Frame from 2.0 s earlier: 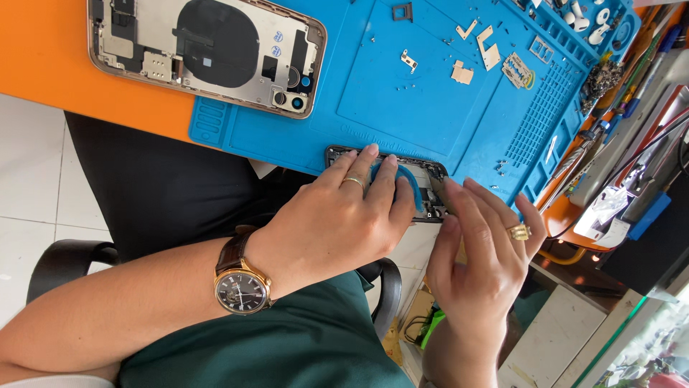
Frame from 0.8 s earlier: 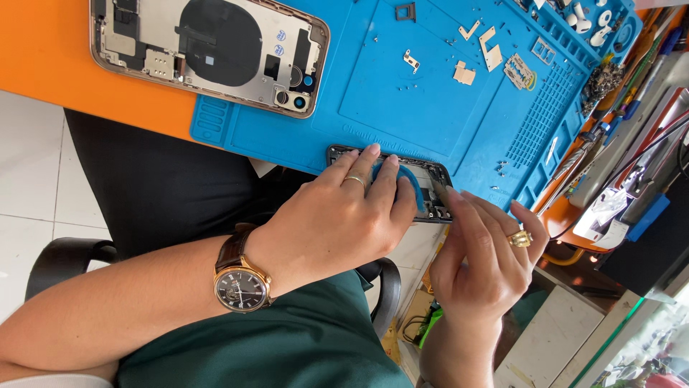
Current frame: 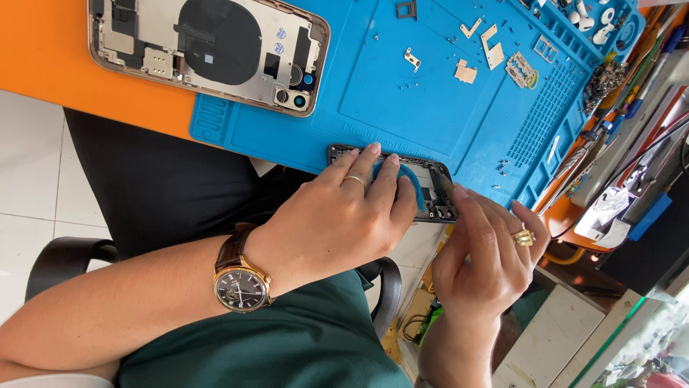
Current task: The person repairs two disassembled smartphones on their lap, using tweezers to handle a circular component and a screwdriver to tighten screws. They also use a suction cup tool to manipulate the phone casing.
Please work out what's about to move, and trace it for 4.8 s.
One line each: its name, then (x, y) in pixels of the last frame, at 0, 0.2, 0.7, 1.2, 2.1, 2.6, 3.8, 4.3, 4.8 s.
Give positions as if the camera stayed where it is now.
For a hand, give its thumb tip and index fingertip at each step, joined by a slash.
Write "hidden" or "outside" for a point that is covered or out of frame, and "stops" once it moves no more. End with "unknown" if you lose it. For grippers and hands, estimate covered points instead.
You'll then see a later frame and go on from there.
yellow-handled screwdriver: (447, 191) (446, 190) (445, 188) (445, 189) (443, 190) (443, 193) (467, 158) (480, 173) (466, 299)
left hand: (397, 190)/(400, 184) (397, 190)/(401, 185) (399, 192)/(402, 185) (397, 191)/(401, 184) (398, 193)/(401, 185) (396, 193)/(399, 185) (402, 197)/(401, 186) (406, 203)/(400, 188) (393, 220)/(401, 190)
right hand: (476, 210)/(451, 199) (477, 211)/(451, 200) (476, 211)/(450, 199) (480, 213)/(450, 198) (468, 212)/(448, 200) (466, 216)/(449, 202) (460, 137)/(431, 88) (459, 152)/(466, 117) (458, 321)/(495, 263)

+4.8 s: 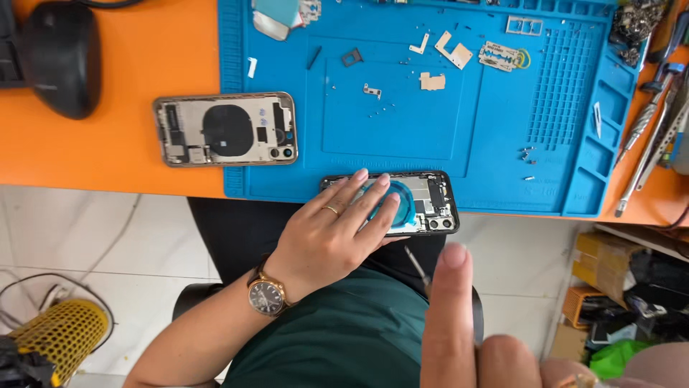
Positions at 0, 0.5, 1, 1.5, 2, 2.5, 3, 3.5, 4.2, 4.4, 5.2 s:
open black phone chassis with blue disc: (390, 204) (377, 211) (377, 206) (372, 203) (380, 201) (386, 202) (387, 202) (390, 201) (394, 206) (392, 198) (395, 197)
yellow-handled screwdriver: (426, 285) (506, 207) (516, 204) (469, 187) (489, 180) (501, 173) (508, 172) (524, 191) (498, 203) (500, 202) outside
left hand: (398, 229)/(393, 200) (386, 230)/(381, 214) (379, 216)/(377, 209) (375, 217)/(373, 207) (382, 207)/(387, 180) (394, 244)/(413, 174) (398, 239)/(423, 176) (412, 258)/(417, 175) (422, 258)/(412, 177) (399, 219)/(418, 167) (407, 214)/(430, 165)
right hand: (421, 307)/(453, 247) (519, 220)/(498, 167) (500, 207)/(492, 183) (451, 176)/(444, 180) (476, 170)/(474, 170) (493, 167)/(487, 163) (499, 166)/(489, 161) (520, 182)/(514, 174) (492, 193)/(491, 195) (496, 196)/(496, 196) outside/(685, 138)

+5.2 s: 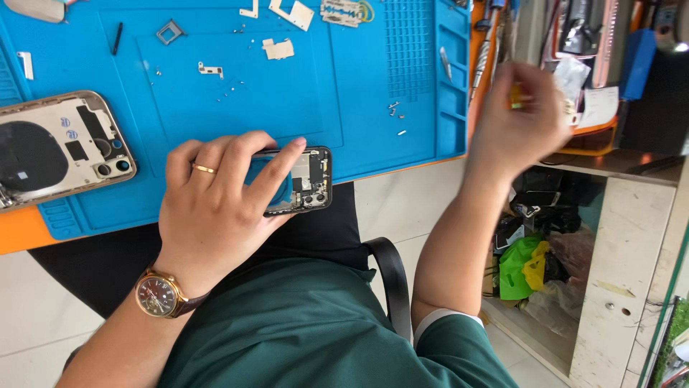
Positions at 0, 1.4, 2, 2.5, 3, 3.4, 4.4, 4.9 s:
open black phone chassis with blue disc: (274, 183) (271, 182) (267, 174) (247, 170) (246, 165) stops
yellow-handled screwdriver: (518, 99) (494, 86) (483, 81) (475, 78) stops
dark blue precision screwdriver: hidden hidden hidden (377, 147) (351, 123) (350, 124) (351, 125) (350, 132)
left hand: (296, 197)/(296, 142) (305, 224)/(299, 146) (309, 207)/(294, 137) (309, 192)/(281, 119) (289, 164)/(290, 144) stops
right hand: (518, 63)/(508, 69) (503, 106)/(501, 97) (531, 15)/(531, 7) (355, 139)/(364, 143) (333, 117)/(351, 118) (329, 119)/(348, 118) (328, 122)/(354, 116) (325, 134)/(347, 122)

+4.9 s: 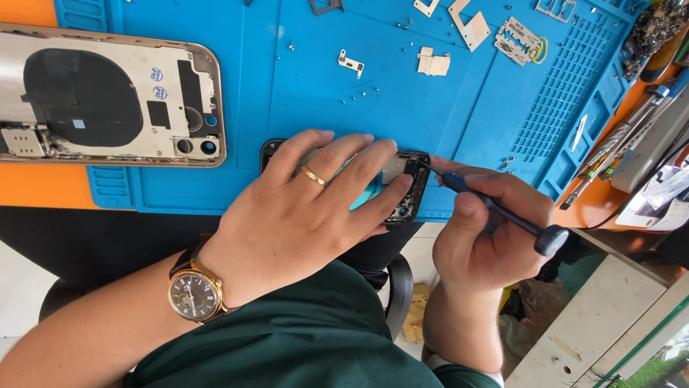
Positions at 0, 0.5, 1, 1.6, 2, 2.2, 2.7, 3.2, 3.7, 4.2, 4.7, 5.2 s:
open black phone chassis with blue disc: (344, 181) (343, 177) (342, 175) (347, 188) (349, 188) (347, 188) (351, 186) (357, 188) (356, 188) (355, 189) (354, 189) (346, 188)
dark blue precision screwdriver: (493, 205) (456, 184) (482, 194) (514, 219) (516, 218) (514, 217) (502, 221) (484, 200) (481, 198) (475, 198) (449, 190) (456, 200)
left hand: (387, 194)/(405, 178) (382, 212)/(397, 179) (377, 217)/(390, 179) (375, 180)/(384, 178) (413, 143)/(402, 167) (406, 144)/(405, 154) (413, 148)/(406, 144) (419, 142)/(408, 148) (418, 138)/(404, 153) (421, 140)/(406, 153) (419, 143)/(403, 158) (417, 145)/(404, 155)
right hand: (469, 202)/(482, 183) (447, 182)/(461, 186) (463, 194)/(445, 163) (497, 205)/(509, 212) (500, 200)/(515, 204) (500, 202)/(517, 205) (486, 205)/(498, 214) (465, 190)/(478, 199) (465, 184)/(478, 200) (464, 182)/(476, 202) (442, 201)/(466, 197) (445, 198)/(459, 186)

